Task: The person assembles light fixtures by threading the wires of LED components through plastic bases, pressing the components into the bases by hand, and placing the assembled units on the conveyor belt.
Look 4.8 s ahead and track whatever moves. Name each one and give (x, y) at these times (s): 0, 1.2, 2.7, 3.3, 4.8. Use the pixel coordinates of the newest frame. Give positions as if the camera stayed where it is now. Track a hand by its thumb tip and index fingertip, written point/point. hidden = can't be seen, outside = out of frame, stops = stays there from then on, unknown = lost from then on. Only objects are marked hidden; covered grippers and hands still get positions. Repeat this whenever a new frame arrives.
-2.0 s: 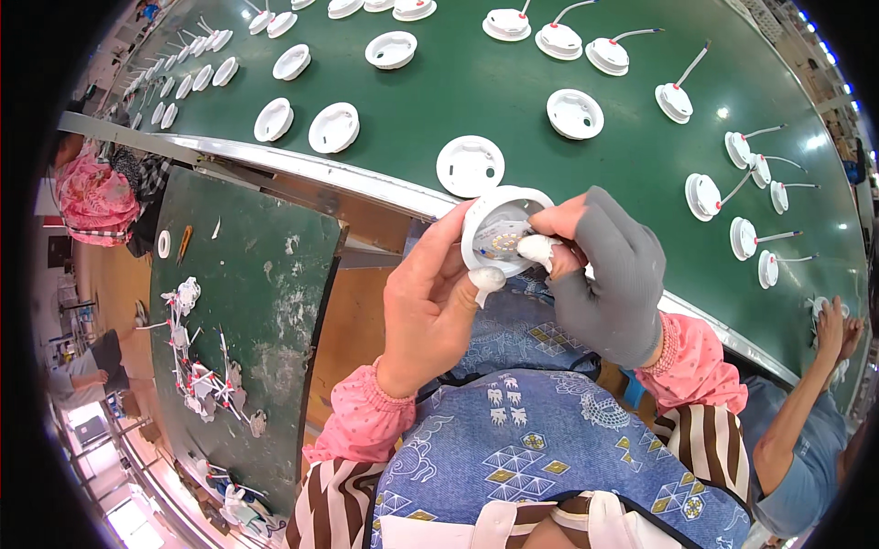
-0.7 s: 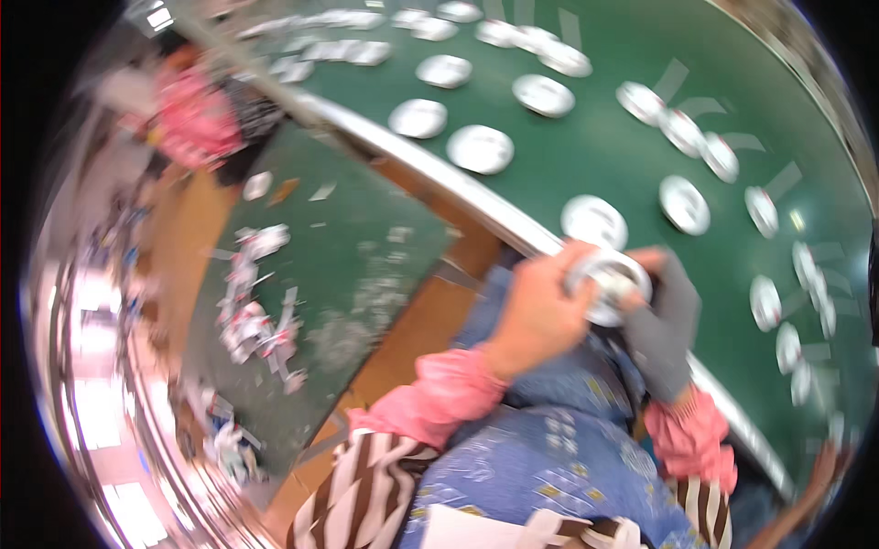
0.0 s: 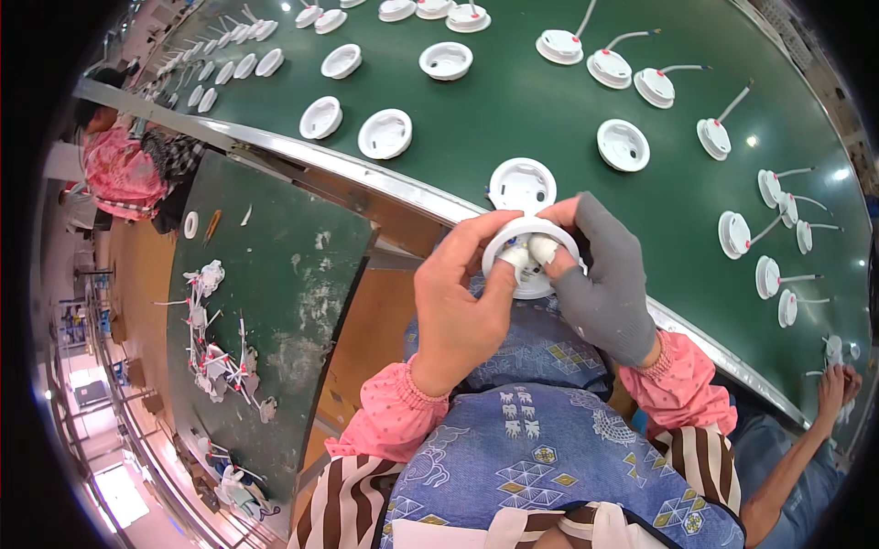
white round base with LED board: (530, 257) (530, 258) (520, 236) (527, 230) (729, 232)
white round plastic base: (622, 144) (622, 144) (622, 144) (622, 144) (655, 167)
left hand: (504, 261)/(512, 214) (512, 254)/(527, 215) (497, 231)/(501, 201) (508, 233)/(505, 181) (653, 197)/(643, 141)
right hand: (554, 254)/(545, 225) (548, 243)/(540, 222) (539, 232)/(538, 207) (543, 223)/(524, 191) (710, 254)/(723, 225)

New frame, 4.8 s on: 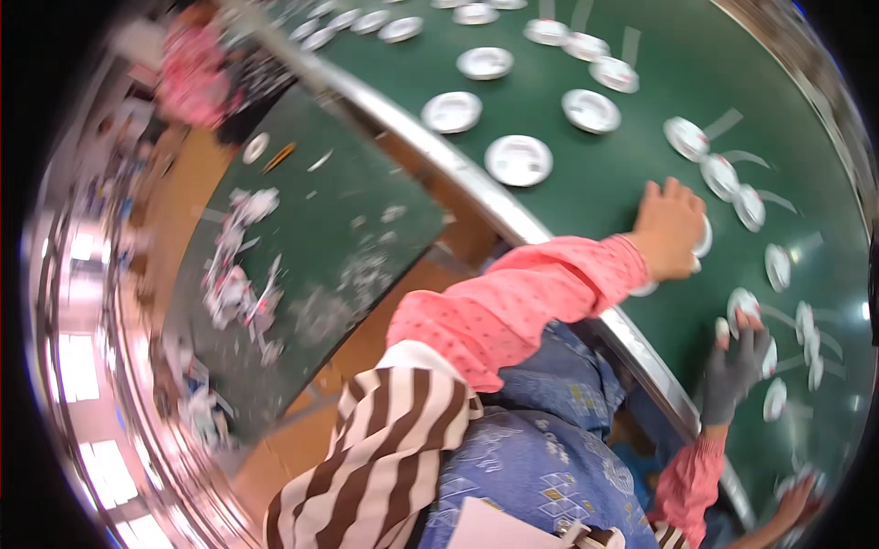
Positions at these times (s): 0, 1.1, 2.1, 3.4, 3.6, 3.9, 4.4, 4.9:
white round plastic base: (694, 235) (669, 214) stops
LED board with white wire: hidden (330, 215) (499, 285) (705, 385) (739, 390) (746, 391) (715, 362) (702, 354)
left hand: (685, 261)/(690, 208) (313, 225)/(317, 203) (447, 304)/(468, 286) (600, 325)/(605, 341) (603, 282)/(645, 277) (617, 297)/(662, 248) (591, 282)/(655, 252) (610, 306)/(649, 241)
right hand: (722, 325)/(740, 302) (627, 304)/(618, 272) (502, 290)/(492, 263) (707, 396)/(702, 374) (737, 400)/(731, 380) (749, 404)/(745, 376) (724, 365)/(713, 354) (712, 355)/(704, 350)

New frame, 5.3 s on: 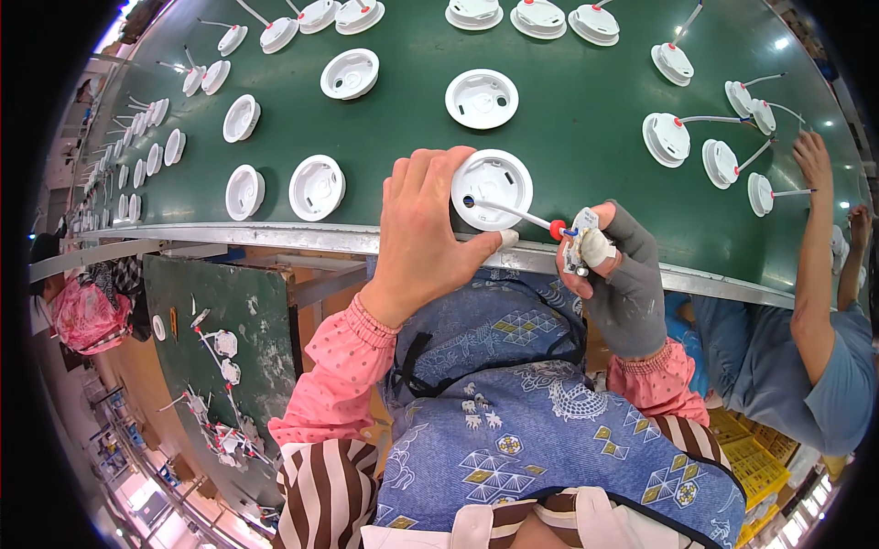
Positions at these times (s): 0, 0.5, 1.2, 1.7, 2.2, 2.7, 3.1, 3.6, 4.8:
white round plastic base: (492, 189) (506, 215) (503, 230) (502, 250) (487, 272) (479, 300) (502, 293) (479, 302) (404, 253)
LED board with white wire: (582, 240) (548, 218) (511, 240) (503, 264) (492, 281) (516, 286) (533, 290) (510, 285) (413, 255)
left hand: (491, 233)/(471, 155) (502, 264)/(483, 171) (515, 263)/(481, 182) (471, 279)/(460, 163) (438, 270)/(447, 168) (442, 292)/(455, 195) (463, 306)/(487, 303) (441, 312)/(465, 311) (412, 289)/(373, 219)
right hand: (594, 240)/(581, 233) (564, 238)/(563, 207) (528, 261)/(534, 227) (510, 288)/(512, 252) (520, 299)/(501, 244) (504, 321)/(454, 264) (530, 323)/(491, 247) (511, 339)/(466, 250) (470, 251)/(452, 239)

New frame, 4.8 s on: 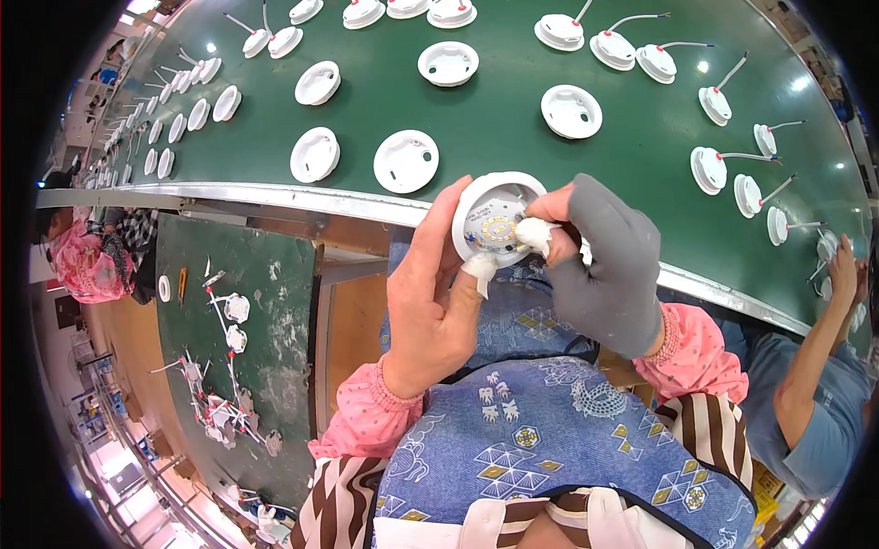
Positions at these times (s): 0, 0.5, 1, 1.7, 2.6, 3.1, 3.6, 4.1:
white round plastic base: (499, 218) (482, 232) (491, 207) (500, 241) (484, 216) (469, 215) (466, 192) (461, 185)
LED board with white wire: (496, 226) (483, 231) (487, 203) (497, 237) (480, 215) (465, 210) (464, 188) (460, 180)
left hand: (486, 262)/(462, 186) (462, 239)/(451, 201) (464, 223)/(446, 170) (471, 233)/(477, 198) (452, 233)/(445, 172) (442, 221)/(438, 176) (442, 199)/(438, 159) (440, 187)/(429, 172)
right hand: (550, 231)/(539, 215) (532, 220)/(534, 191) (515, 206)/(511, 186) (518, 221)/(501, 202) (501, 202)/(472, 176) (500, 223)/(478, 178) (495, 194)/(466, 140) (475, 186)/(468, 162)

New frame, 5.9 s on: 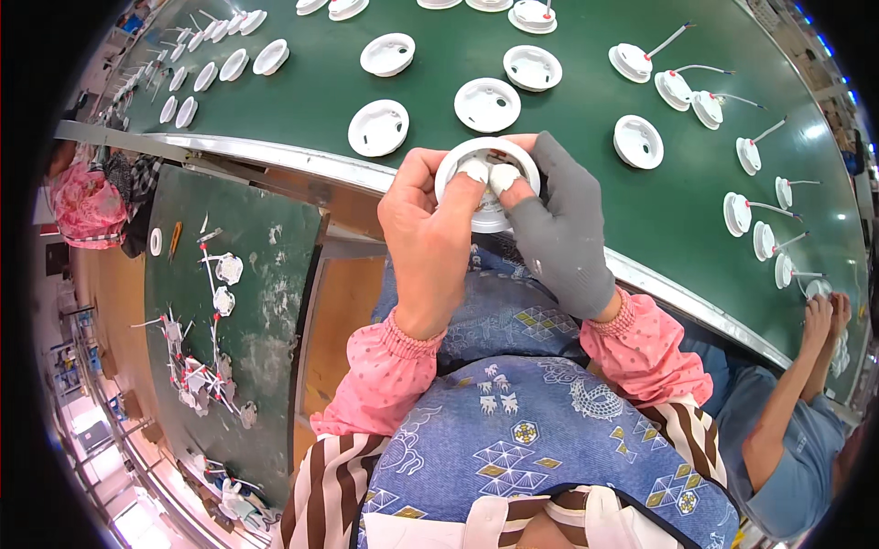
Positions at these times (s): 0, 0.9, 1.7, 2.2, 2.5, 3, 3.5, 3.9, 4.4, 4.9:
white round plastic base: (486, 183) (494, 170) (695, 185) (723, 205) stops
white round plastic base: (637, 141) (637, 141) (626, 154) (556, 145) stops
LED board with white wire: (488, 178) (495, 162) hidden hidden hidden hidden hidden hidden hidden hidden
LED board with white wire: (229, 269) (229, 269) (229, 269) (229, 269) (250, 265) (271, 284) (324, 291) (404, 307) (476, 285) (569, 261)
left hand: (475, 171)/(471, 170) (473, 172)/(463, 155) (632, 186)/(635, 132) (367, 216)/(350, 172) (244, 280)/(236, 279) (268, 305)/(262, 296) (295, 310)/(305, 289) (335, 293)/(353, 276) (439, 302)/(440, 297) (433, 274)/(455, 254)
right hand: (508, 181)/(500, 156) (512, 180)/(500, 147) (688, 219)/(699, 186) (611, 158)/(605, 109) (600, 154)/(585, 113) (299, 286)/(286, 278) (348, 277)/(322, 271) (412, 301)/(398, 301) (486, 292)/(463, 280) (579, 271)/(554, 253)

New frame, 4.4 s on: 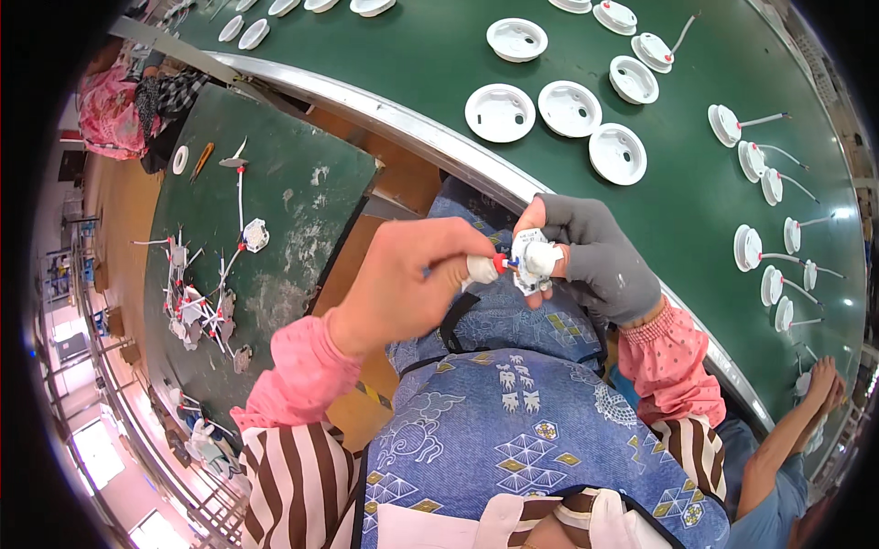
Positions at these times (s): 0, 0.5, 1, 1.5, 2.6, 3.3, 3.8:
white round plastic base: (617, 152) (617, 152) (617, 152) (631, 183) (658, 215) (655, 226) (642, 233)
LED board with white wire: (530, 261) (619, 259) (712, 297) (753, 299) (692, 234) (675, 239) (667, 248)
left hand: (487, 271)/(487, 266) (480, 243)/(509, 228) (552, 234)/(573, 232) (620, 209)/(658, 152) (624, 234)/(670, 179) (624, 248)/(660, 175) (614, 225)/(616, 138)
right hand: (538, 270)/(515, 254) (626, 271)/(606, 248) (721, 305)/(709, 284) (751, 304)/(747, 285) (686, 245)/(693, 227) (669, 244)/(680, 228) (650, 273)/(678, 230)

